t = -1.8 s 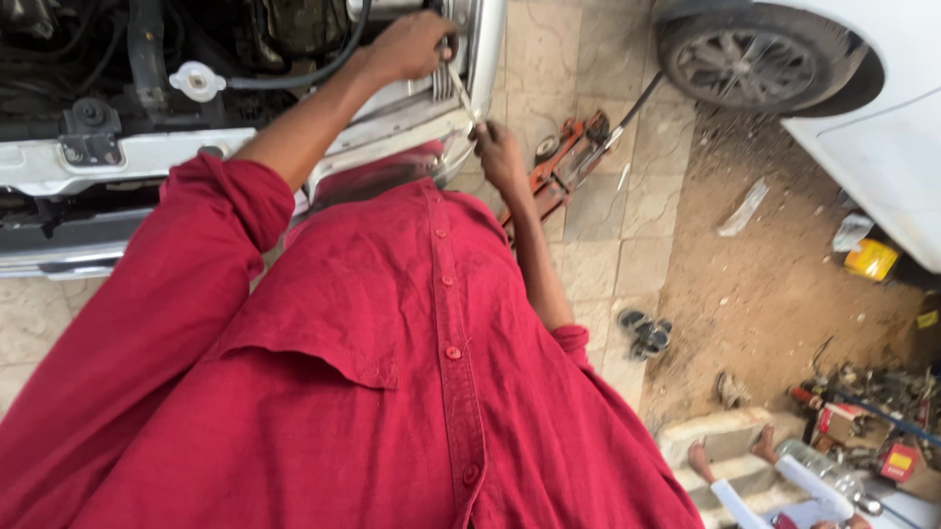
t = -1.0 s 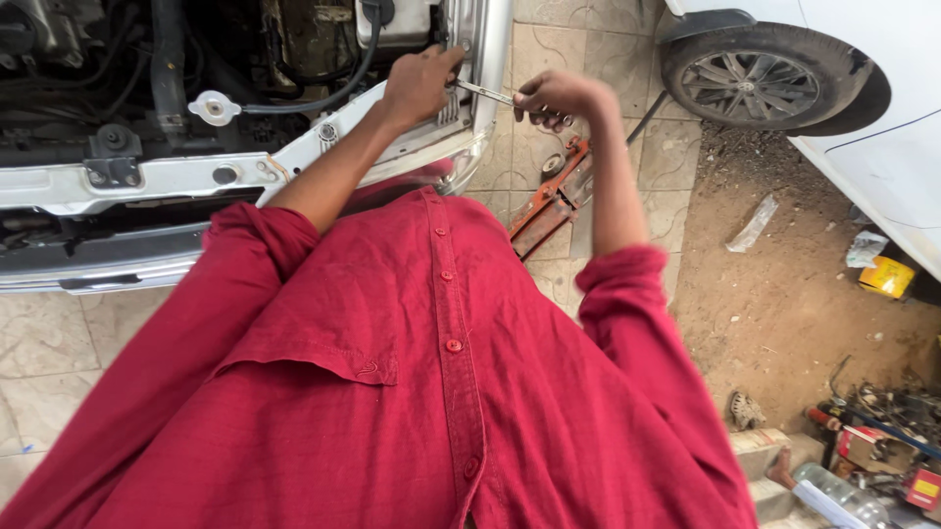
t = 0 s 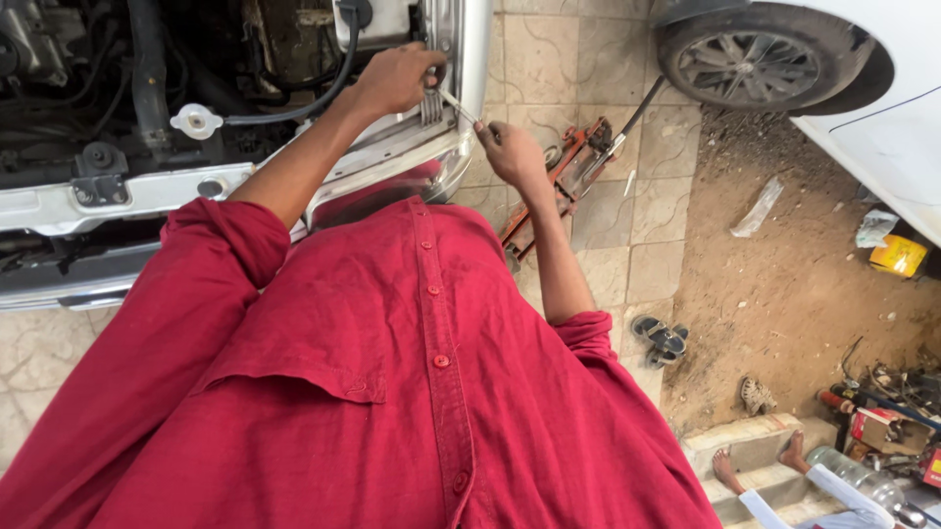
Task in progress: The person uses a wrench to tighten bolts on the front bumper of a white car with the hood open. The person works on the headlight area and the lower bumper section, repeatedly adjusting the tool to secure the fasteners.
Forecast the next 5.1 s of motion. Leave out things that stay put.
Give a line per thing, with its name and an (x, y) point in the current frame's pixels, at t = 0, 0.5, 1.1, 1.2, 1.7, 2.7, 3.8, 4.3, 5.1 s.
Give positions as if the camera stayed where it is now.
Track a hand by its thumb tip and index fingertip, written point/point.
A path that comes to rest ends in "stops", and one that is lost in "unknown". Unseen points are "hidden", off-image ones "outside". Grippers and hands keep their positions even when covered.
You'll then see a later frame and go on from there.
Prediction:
silver metal wrench: (463, 112) (476, 84) (462, 95) (462, 100) (478, 96) (445, 110) (424, 103) (400, 121) (388, 122)
left hand: (430, 81)/(442, 63) (427, 76)/(438, 54) (425, 68)/(429, 57) (424, 69)/(427, 57) (426, 60)/(424, 54) (422, 67)/(424, 57) (415, 48)/(408, 43) (426, 50)/(417, 32) (434, 53)/(419, 46)
right hand: (477, 124)/(492, 143) (491, 89)/(515, 103) (479, 103)/(491, 121) (483, 110)/(492, 123) (530, 114)/(516, 113) (469, 144)/(465, 163) (437, 147)/(429, 155) (388, 146)/(383, 148) (376, 138)/(368, 142)

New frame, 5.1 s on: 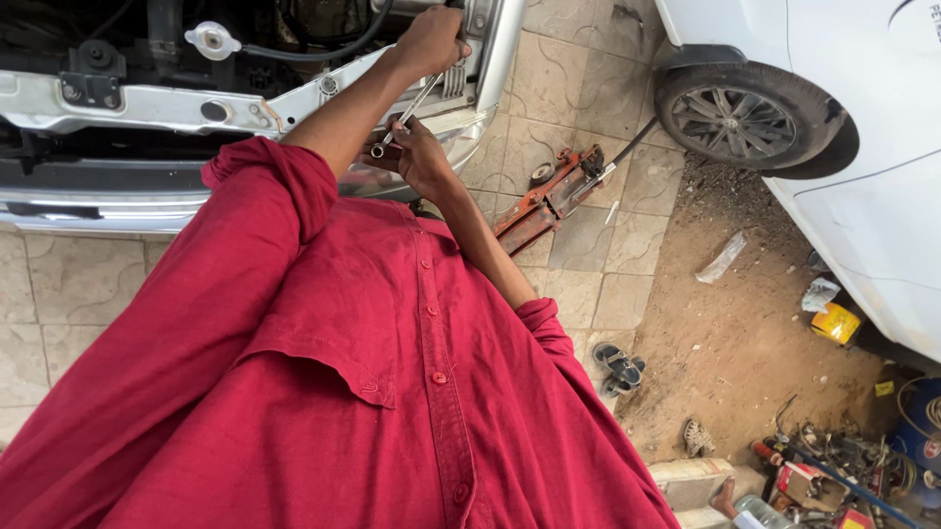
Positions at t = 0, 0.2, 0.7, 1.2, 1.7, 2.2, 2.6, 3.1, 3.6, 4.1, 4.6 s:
silver metal wrench: (412, 107) (410, 106) (473, 100) (515, 58) outside (508, 47) (457, 108) (439, 111) (457, 111) (460, 107) (459, 104)
left hand: (470, 49)/(456, 39) (471, 45)/(460, 39) (474, 46)/(463, 28) (469, 38)/(461, 24) (461, 46)/(459, 26) (461, 28)/(455, 24) (469, 54)/(469, 47) (466, 48)/(467, 39) (460, 48)/(456, 40) stops
right hand: (398, 121)/(389, 123) (400, 120)/(391, 119) (479, 145)/(470, 146) (546, 46)/(552, 66) outside (546, 59)/(543, 71) (440, 144)/(442, 154) (425, 130)/(413, 145) (450, 143)/(440, 156) (451, 141)/(453, 156) (456, 145)/(457, 149)

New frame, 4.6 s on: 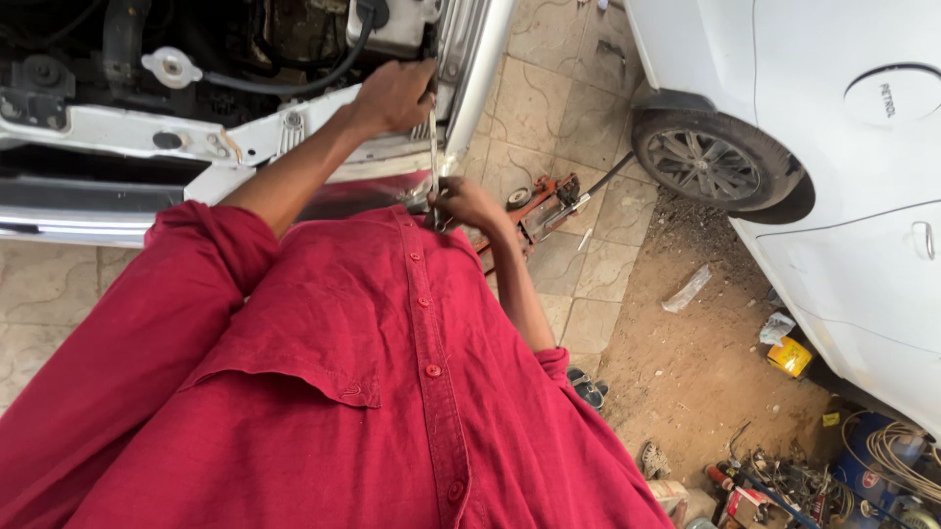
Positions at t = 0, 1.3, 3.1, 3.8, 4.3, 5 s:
silver metal wrench: (434, 156) (492, 60) (394, 142) (381, 109) (413, 48) (468, 127)
left hand: (431, 98)/(425, 82) (434, 80)/(428, 66) (443, 93)/(440, 84) (463, 131)/(466, 125) (465, 133)/(469, 126) (451, 68)/(446, 69)
right hand: (429, 195)/(430, 197) (526, 49)/(538, 52) (369, 168)/(361, 160) (370, 90)/(352, 78) (426, 18)/outside (481, 181)/(475, 180)

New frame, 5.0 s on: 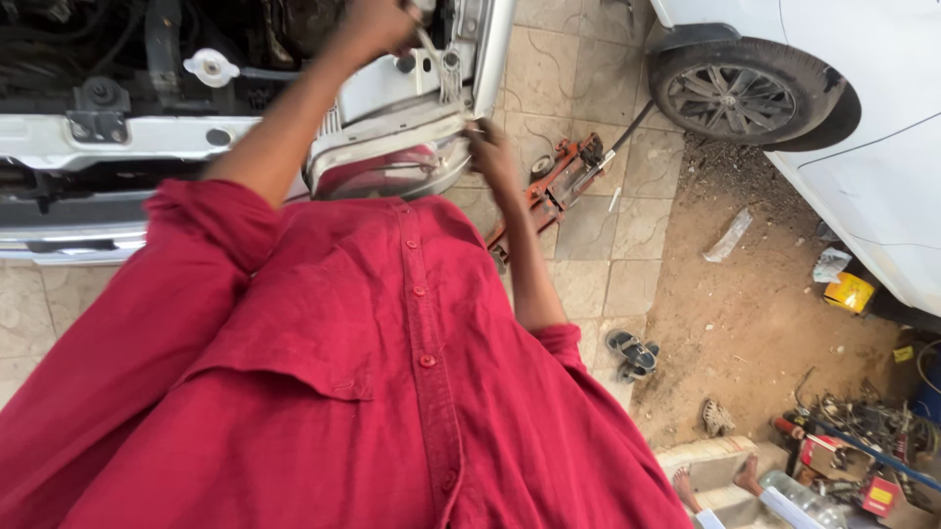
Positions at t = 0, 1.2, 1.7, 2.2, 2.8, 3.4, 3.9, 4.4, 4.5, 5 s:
silver metal wrench: (444, 73) (462, 92) (467, 93) (453, 104) (454, 106) (449, 113) (450, 108) (449, 101) (450, 99) (400, 98)
right hand: (464, 127)/(459, 129) (495, 110)/(493, 129) (489, 105)/(495, 128) (476, 118)/(459, 139) (477, 127)/(461, 138) (466, 138)/(450, 147) (465, 131)/(448, 133) (461, 123)/(448, 128) (463, 121)/(449, 129) (422, 125)/(413, 135)

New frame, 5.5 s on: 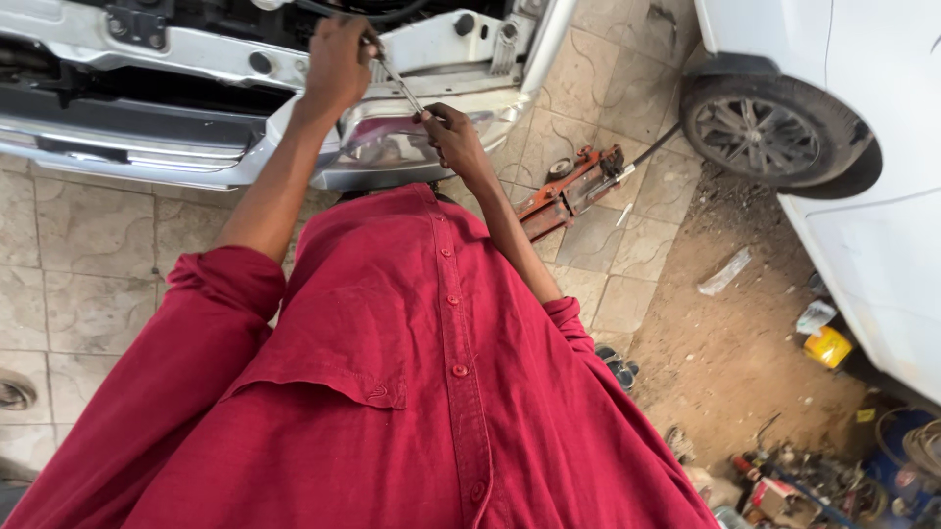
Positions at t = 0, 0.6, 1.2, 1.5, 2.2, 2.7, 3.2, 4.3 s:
silver metal wrench: (403, 87) (414, 94) (390, 88) (399, 93) (445, 115) (429, 123) (407, 125) (429, 124)
left hand: (370, 48)/(371, 41) (398, 49)/(394, 34) (431, 41)/(435, 30) (426, 49)/(420, 37) (425, 72)/(426, 42) (423, 76)/(412, 61) (423, 75)/(413, 61) (426, 76)/(423, 60)
right hand: (425, 113)/(418, 122) (418, 113)/(422, 127) (351, 96)/(348, 91) (379, 119)/(371, 122) (457, 140)/(450, 143) (436, 157)/(429, 162) (402, 154)/(390, 164) (435, 156)/(426, 176)

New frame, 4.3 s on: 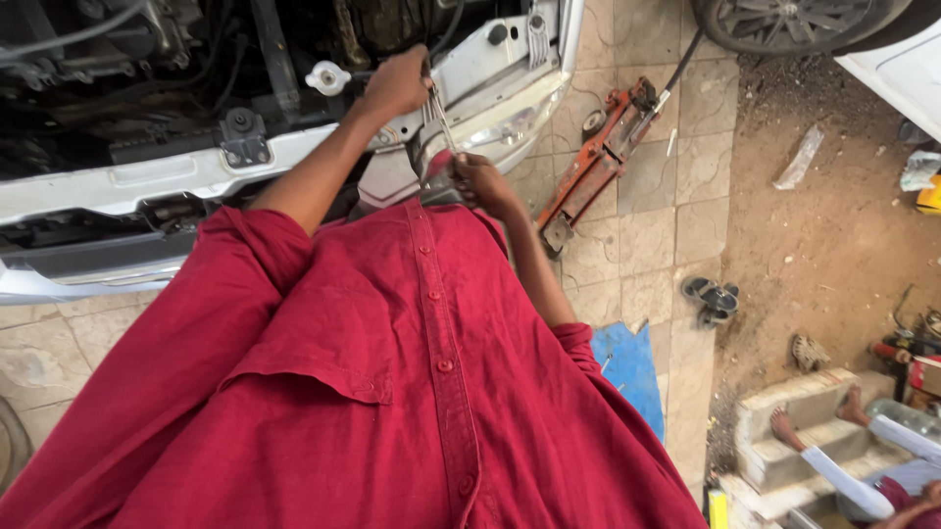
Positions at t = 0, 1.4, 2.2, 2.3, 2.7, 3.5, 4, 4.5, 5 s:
silver metal wrench: (444, 126) (433, 125) (454, 116) (455, 114) (416, 135) (436, 122) (448, 117) (409, 145) (430, 120)
left hand: (429, 82)/(421, 68) (422, 80)/(421, 67) (414, 84)/(407, 76) (415, 85)/(406, 75) (413, 85)/(406, 85) (414, 83)/(401, 73) (416, 79)/(410, 77) (413, 78)/(407, 74) (410, 75)/(403, 62)
right hand: (458, 155)/(455, 176) (442, 151)/(442, 174) (477, 127)/(479, 144) (479, 121)/(482, 140) (427, 156)/(420, 172) (461, 133)/(461, 153) (469, 130)/(473, 152) (412, 160)/(407, 177) (449, 143)/(444, 159)

